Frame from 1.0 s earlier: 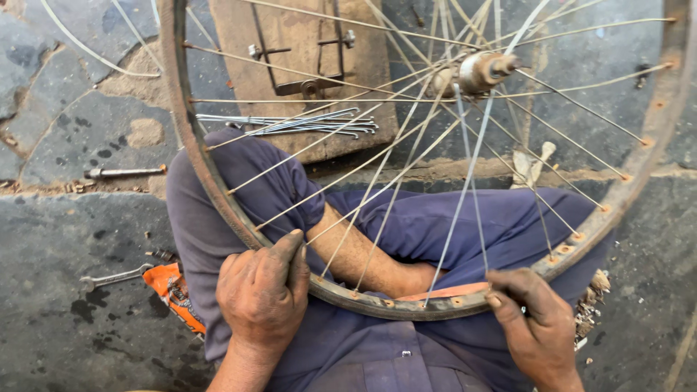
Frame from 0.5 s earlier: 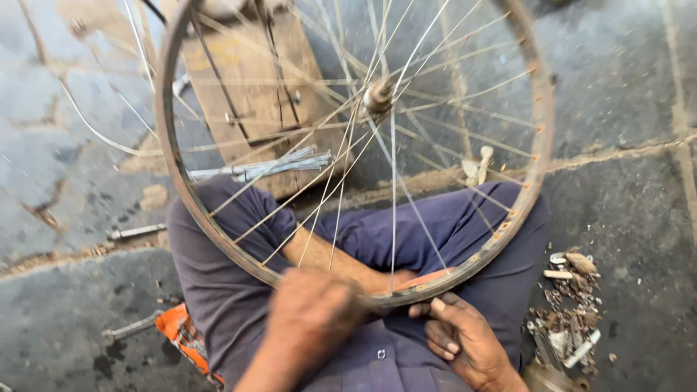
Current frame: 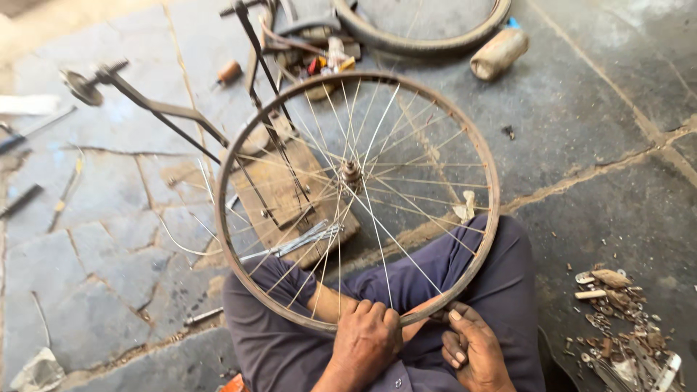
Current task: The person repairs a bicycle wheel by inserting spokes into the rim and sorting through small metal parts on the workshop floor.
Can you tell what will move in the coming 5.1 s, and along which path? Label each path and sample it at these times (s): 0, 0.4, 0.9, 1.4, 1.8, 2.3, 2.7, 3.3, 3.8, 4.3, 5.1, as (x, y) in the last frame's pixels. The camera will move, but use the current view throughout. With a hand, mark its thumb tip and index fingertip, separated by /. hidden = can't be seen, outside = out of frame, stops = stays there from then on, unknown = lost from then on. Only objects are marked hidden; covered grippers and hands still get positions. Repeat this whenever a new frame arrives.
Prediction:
spoked bicycle wheel: (357, 198) (363, 207) (372, 230) (375, 216) (375, 216) (375, 216) (394, 207) (417, 227) (406, 225) stops
small bunch of silver spoke nipples: hidden hidden hidden (413, 302) (434, 312) (433, 315) hidden hidden hidden hidden hidden
single silver spoke nipple: hidden hidden hidden (511, 352) (506, 346) (500, 339) (496, 333) hidden hidden hidden hidden
left hand: (395, 328)/(387, 326) (396, 333)/(387, 325) (449, 336)/(432, 331) (402, 264)/(433, 279) (391, 259)/(459, 283) (393, 264)/(461, 285) (454, 320)/(441, 303) (464, 329)/(458, 321) (462, 334)/(462, 319) (462, 332)/(462, 318) (480, 333)/(477, 320)
right hand: (457, 314)/(446, 307) (457, 314)/(443, 305) (506, 310)/(492, 299) (539, 326)/(510, 315) (476, 316)/(470, 296) (446, 323)/(444, 307) (503, 338)/(498, 330) (479, 334)/(471, 326) (466, 329)/(460, 322) (468, 329)/(466, 328) (484, 328)/(481, 339)

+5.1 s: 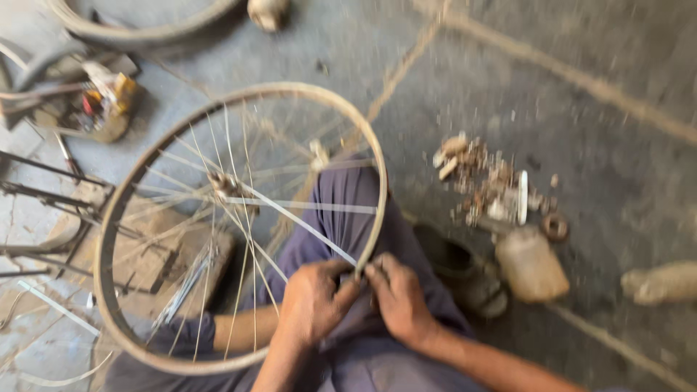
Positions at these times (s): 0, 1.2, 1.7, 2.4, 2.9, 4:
spoked bicycle wheel: (240, 226) (235, 228) (233, 229) (246, 227) (250, 227) (229, 213)
left hand: (358, 282)/(356, 270) (353, 280)/(359, 271) (357, 281)/(357, 272) (362, 279)/(358, 274) (365, 272)/(360, 263) (324, 272)/(326, 255)
right hand: (371, 269)/(374, 280) (373, 267)/(378, 269) (375, 265)/(378, 267) (380, 265)/(382, 269) (378, 263)/(382, 259) (359, 241)/(351, 239)

